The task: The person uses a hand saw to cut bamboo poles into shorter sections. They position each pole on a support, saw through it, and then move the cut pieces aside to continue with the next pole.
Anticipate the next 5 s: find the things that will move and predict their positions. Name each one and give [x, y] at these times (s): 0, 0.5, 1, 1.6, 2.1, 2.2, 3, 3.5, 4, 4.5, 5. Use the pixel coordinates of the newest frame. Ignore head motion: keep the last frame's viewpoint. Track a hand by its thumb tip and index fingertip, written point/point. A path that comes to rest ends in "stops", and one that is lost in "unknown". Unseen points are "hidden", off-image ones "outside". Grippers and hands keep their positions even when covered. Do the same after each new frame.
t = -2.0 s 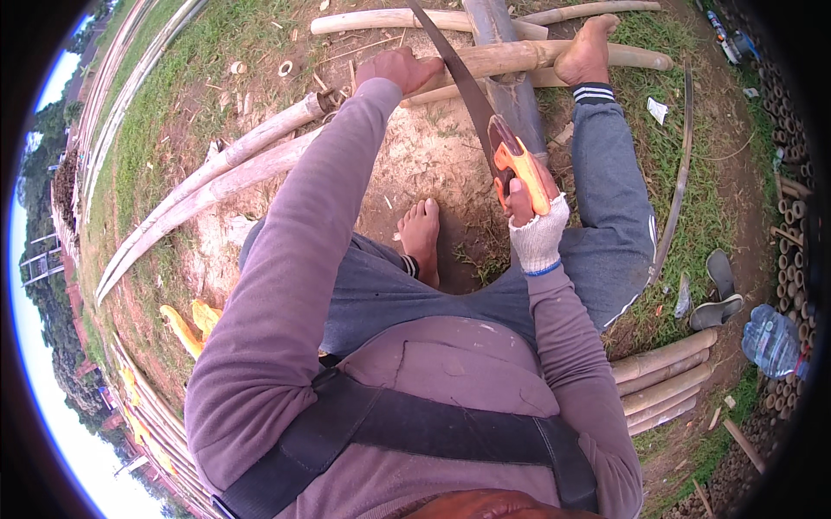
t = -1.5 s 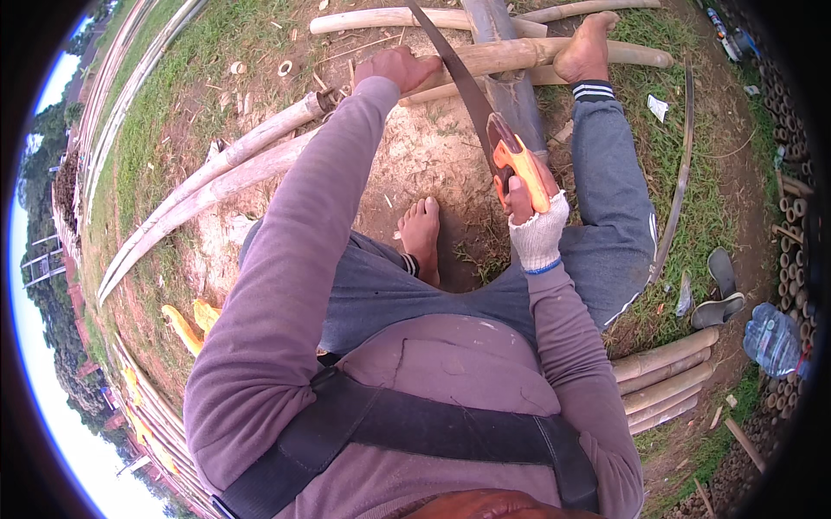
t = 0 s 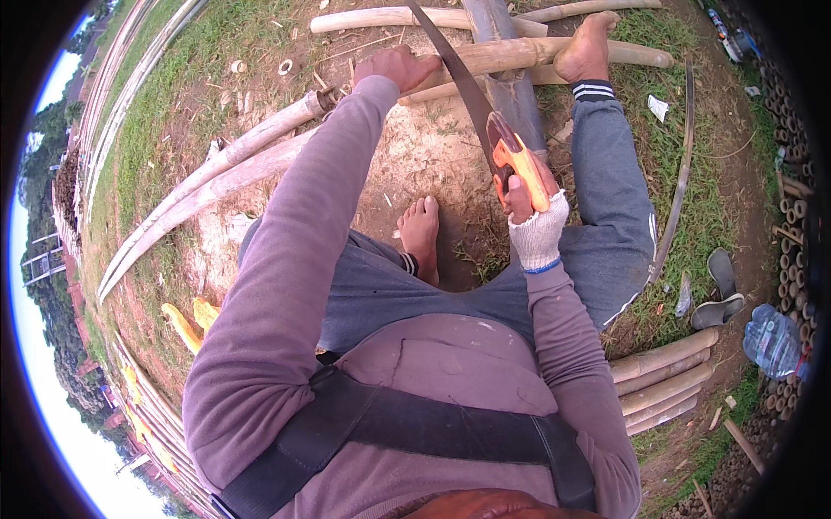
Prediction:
left hand: [444, 60]/[405, 60] [434, 53]/[403, 48] [431, 56]/[403, 45] [432, 56]/[403, 42] [432, 55]/[403, 43] [433, 55]/[403, 42] [432, 55]/[402, 49] [432, 54]/[403, 42] [435, 56]/[410, 54] stops

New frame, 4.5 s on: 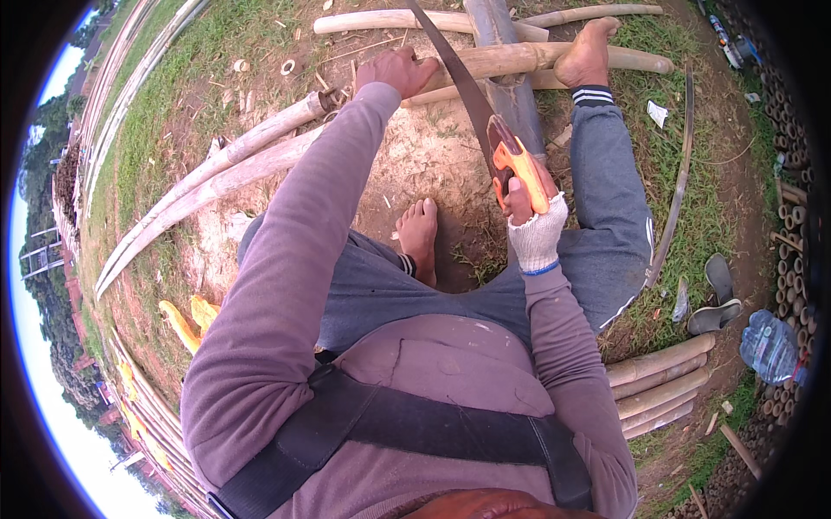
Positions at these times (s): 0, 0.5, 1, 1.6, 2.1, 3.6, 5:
left hand: [433, 63]/[408, 60] [432, 63]/[407, 60] [432, 63]/[407, 61] [433, 63]/[408, 61] [433, 63]/[409, 60] [431, 62]/[409, 62] [418, 96]/[403, 56]

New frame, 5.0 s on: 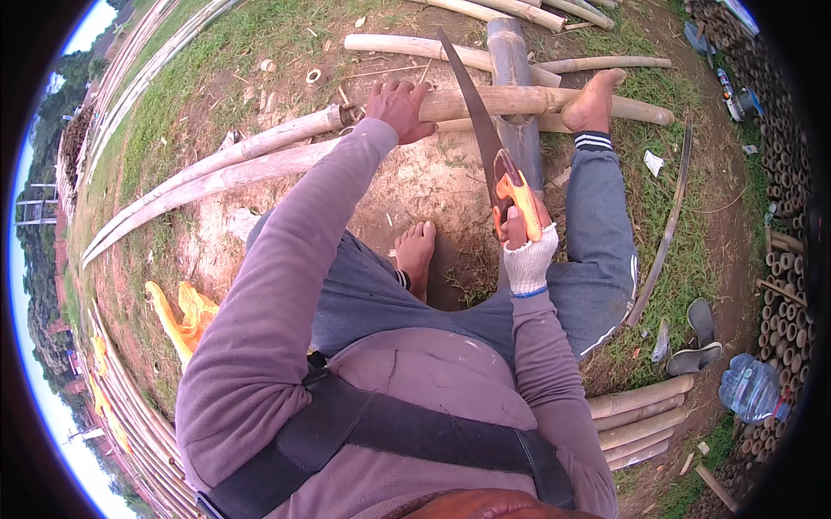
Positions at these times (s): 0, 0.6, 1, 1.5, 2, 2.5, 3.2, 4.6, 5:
hand saw with orange handle: [495, 151] [489, 149] [478, 149] [489, 150] [488, 149] [488, 150] [485, 143] [500, 201] [488, 146]
tan bamboo pole: [517, 100] [510, 99] [496, 98] [509, 100] [508, 99] [508, 99] [506, 97] [500, 99] [516, 98]
left hand: [430, 124]/[421, 86] [430, 127]/[421, 90] [426, 128]/[418, 91] [429, 127]/[422, 90] [430, 127]/[422, 89] [431, 127]/[421, 92] [421, 127]/[415, 100] [410, 126]/[413, 106] [416, 124]/[417, 98]
right hand: [509, 208]/[518, 188] [508, 208]/[516, 187] [507, 208]/[514, 187] [509, 209]/[517, 188] [510, 209]/[518, 187] [509, 209]/[517, 187] [512, 196]/[520, 176] [523, 254]/[529, 230] [505, 198]/[511, 183]

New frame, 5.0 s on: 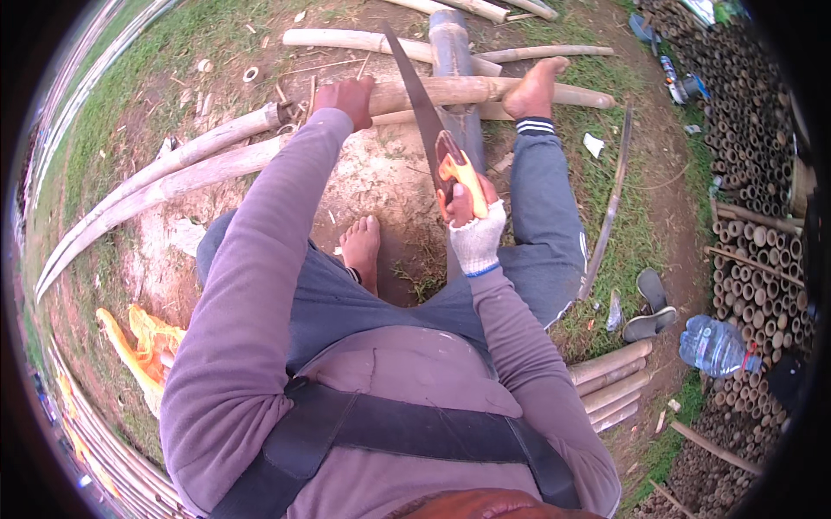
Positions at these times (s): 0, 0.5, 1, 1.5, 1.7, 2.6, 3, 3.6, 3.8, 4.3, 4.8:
hand saw with orange handle: [439, 136] [447, 130] [462, 155] [453, 118] [468, 190] [451, 118] [452, 102] [448, 98] [465, 185] [459, 159] [441, 92]
tan bamboo pole: [465, 90] [469, 88] [477, 91] [483, 92] [470, 90] [486, 90] [486, 92] [484, 89] [476, 90] stops
left hand: [363, 116]/[365, 90] [377, 110]/[380, 85] [377, 112]/[378, 84] [382, 110]/[379, 82] [376, 116]/[371, 89] [380, 114]/[376, 83] [383, 116]/[377, 85] stops
right hand: [457, 187]/[462, 172] [467, 181]/[476, 160] [480, 216]/[490, 195] [461, 167]/[470, 154] [488, 244]/[494, 222] [459, 165]/[466, 157] [461, 146]/[469, 137] [457, 137]/[461, 133] [479, 231]/[487, 210] [472, 209]/[479, 192] [445, 130]/[459, 119]

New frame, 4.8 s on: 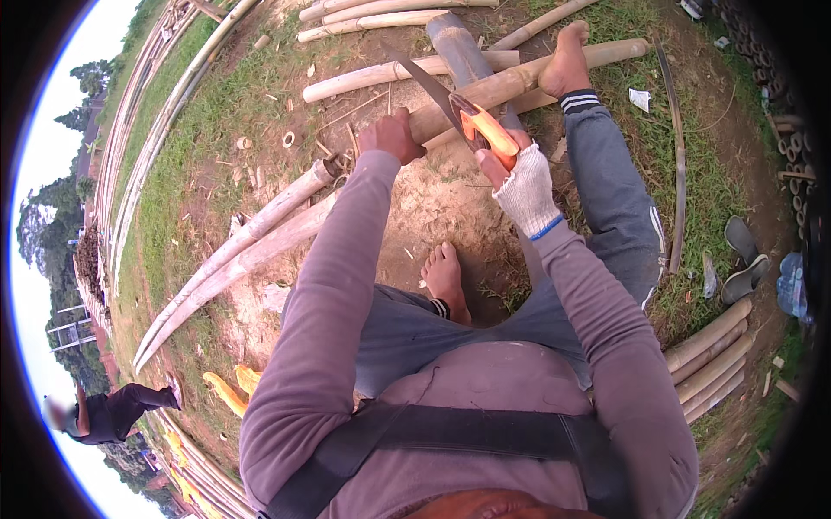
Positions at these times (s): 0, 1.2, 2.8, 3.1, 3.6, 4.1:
hand saw with orange handle: [461, 110] [482, 108] [473, 121] [505, 179] [514, 184] [525, 199]
tan bamboo pole: [501, 86] [480, 100] [505, 93] [487, 92] stops
left hand: [421, 152]/[403, 123] [391, 128]/[385, 108] [438, 150]/[422, 123] [422, 146]/[409, 125] stops
right hand: [480, 148]/[490, 131] [547, 54]/[562, 45] [514, 156]/[521, 160] [545, 225]/[547, 226] [556, 235]/[556, 231] [567, 257]/[570, 255]

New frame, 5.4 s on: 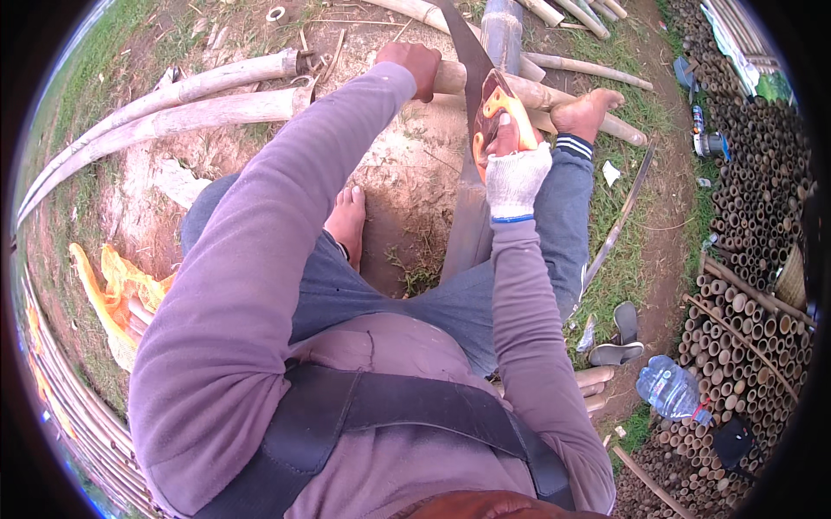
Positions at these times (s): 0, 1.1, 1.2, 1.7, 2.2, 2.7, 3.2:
right hand: [507, 139]/[504, 144] [496, 129]/[499, 131] [494, 139]/[498, 140] [499, 130]/[499, 129] [491, 122]/[495, 123] [488, 142]/[491, 145] [487, 130]/[490, 135]

